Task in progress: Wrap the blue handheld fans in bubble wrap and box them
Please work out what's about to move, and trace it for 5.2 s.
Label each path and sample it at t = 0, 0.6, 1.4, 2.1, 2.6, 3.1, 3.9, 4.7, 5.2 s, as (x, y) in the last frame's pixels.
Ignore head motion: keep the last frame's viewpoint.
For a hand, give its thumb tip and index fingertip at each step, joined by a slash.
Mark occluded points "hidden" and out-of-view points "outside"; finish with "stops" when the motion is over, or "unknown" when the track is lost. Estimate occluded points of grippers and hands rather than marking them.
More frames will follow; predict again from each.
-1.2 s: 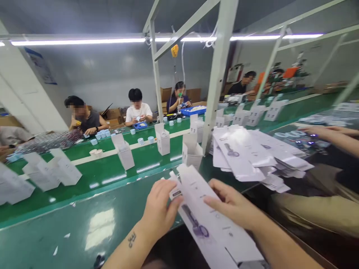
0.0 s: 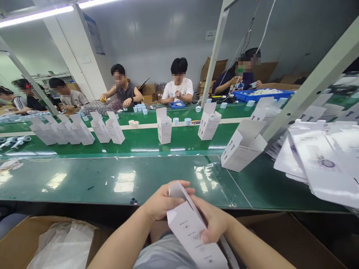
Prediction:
white fan carton: (194, 228) (193, 191) (200, 205) (205, 215) (210, 219) (216, 226) (198, 155) (221, 142) (218, 142)
left hand: (182, 198)/(185, 183) (166, 191)/(165, 205) (188, 189)/(191, 181) (204, 210)/(197, 193) (203, 210)/(198, 190) (206, 214)/(206, 181) (201, 158)/(189, 151) (216, 159)/(203, 150) (210, 169)/(199, 163)
right hand: (204, 243)/(176, 196) (197, 202)/(192, 189) (195, 215)/(204, 183) (203, 230)/(198, 194) (208, 233)/(201, 196) (207, 234)/(208, 196) (232, 174)/(271, 157) (254, 164)/(263, 153) (336, 149)/outside

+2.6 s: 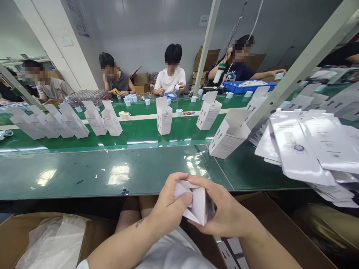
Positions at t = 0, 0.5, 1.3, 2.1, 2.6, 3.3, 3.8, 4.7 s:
white fan carton: (194, 202) (199, 207) (186, 144) (208, 131) stops
white fan carton: hidden hidden (303, 146) (303, 146) (307, 148) (274, 194) (191, 218) (171, 209)
left hand: (189, 194)/(186, 176) (191, 197)/(192, 168) (189, 146)/(178, 140) (204, 147)/(193, 140) (198, 157)/(188, 152) (233, 167)/(230, 154) (181, 189)/(177, 181) (163, 190)/(169, 174)
right hand: (193, 214)/(187, 181) (192, 215)/(193, 180) (217, 160)/(252, 143) (237, 150)/(245, 140) (305, 134)/(358, 131) (284, 177)/(296, 178) (194, 209)/(205, 210) (180, 228)/(165, 177)

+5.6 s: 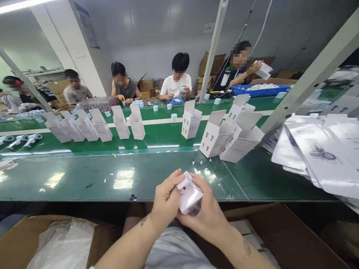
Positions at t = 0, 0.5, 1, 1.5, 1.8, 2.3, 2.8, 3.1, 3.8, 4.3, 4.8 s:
white fan carton: (189, 194) (199, 211) (205, 218) (197, 202) (198, 163) (200, 136) (202, 135) (200, 138) stops
white fan carton: hidden hidden hidden hidden (337, 153) (337, 153) (337, 153) (337, 153) (295, 186) (256, 217) (187, 221)
left hand: (180, 183)/(182, 174) (198, 205)/(194, 184) (199, 206)/(196, 188) (179, 174)/(196, 184) (189, 163)/(185, 160) (202, 151)/(190, 144) (199, 152)/(191, 146) (197, 158)/(185, 151) (210, 177)/(201, 173) (238, 179)/(233, 160) (185, 218)/(181, 215)
right hand: (182, 207)/(193, 173) (199, 228)/(194, 188) (210, 235)/(199, 191) (196, 228)/(189, 231) (204, 190)/(194, 190) (232, 137)/(229, 127) (221, 140)/(223, 137) (294, 121)/(312, 117) unknown

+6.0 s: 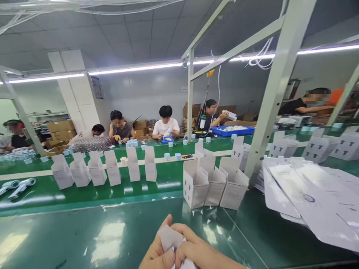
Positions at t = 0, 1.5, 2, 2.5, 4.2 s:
white fan carton: (175, 247) (166, 238) (175, 183) stops
white fan carton: (150, 164) (150, 164) (150, 164) (155, 156) (206, 226)
white fan carton: (134, 165) (134, 165) (134, 165) (134, 165) (176, 210)
left hand: (170, 247)/(171, 222) (159, 224)/(171, 226) (186, 200)/(169, 188) (135, 197)/(135, 192) unknown
right hand: outside/(171, 260) outside (185, 174)/(183, 174) (148, 170)/(143, 162) (194, 234)/(199, 245)

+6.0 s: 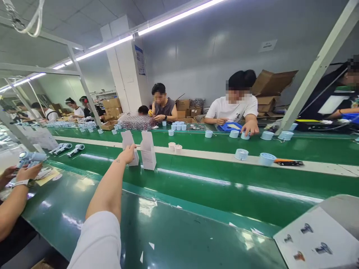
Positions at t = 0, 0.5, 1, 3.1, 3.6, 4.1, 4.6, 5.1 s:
white fan carton: (148, 151) (153, 149) (297, 230) (287, 222) (279, 216) stops
white fan carton: (130, 148) (138, 150) (248, 229) (243, 213) (242, 207) (234, 200) stops
left hand: (133, 157)/(136, 148) (145, 151)/(146, 151) (249, 214)/(238, 216) (274, 234)/(267, 216) (264, 224)/(271, 200) unknown

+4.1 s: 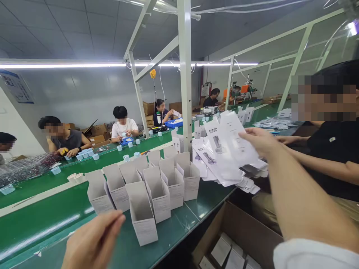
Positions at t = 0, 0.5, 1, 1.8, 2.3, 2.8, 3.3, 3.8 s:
white fan carton: (231, 146) outside outside outside outside outside outside outside
left hand: (122, 224)/(123, 216) (201, 262)/(188, 227) outside outside (150, 268)/(144, 236) outside/(152, 236) outside/(167, 254) outside/(170, 260)
right hand: (244, 134)/(243, 136) outside outside outside outside/(154, 243) outside outside/(170, 252) outside/(172, 265)

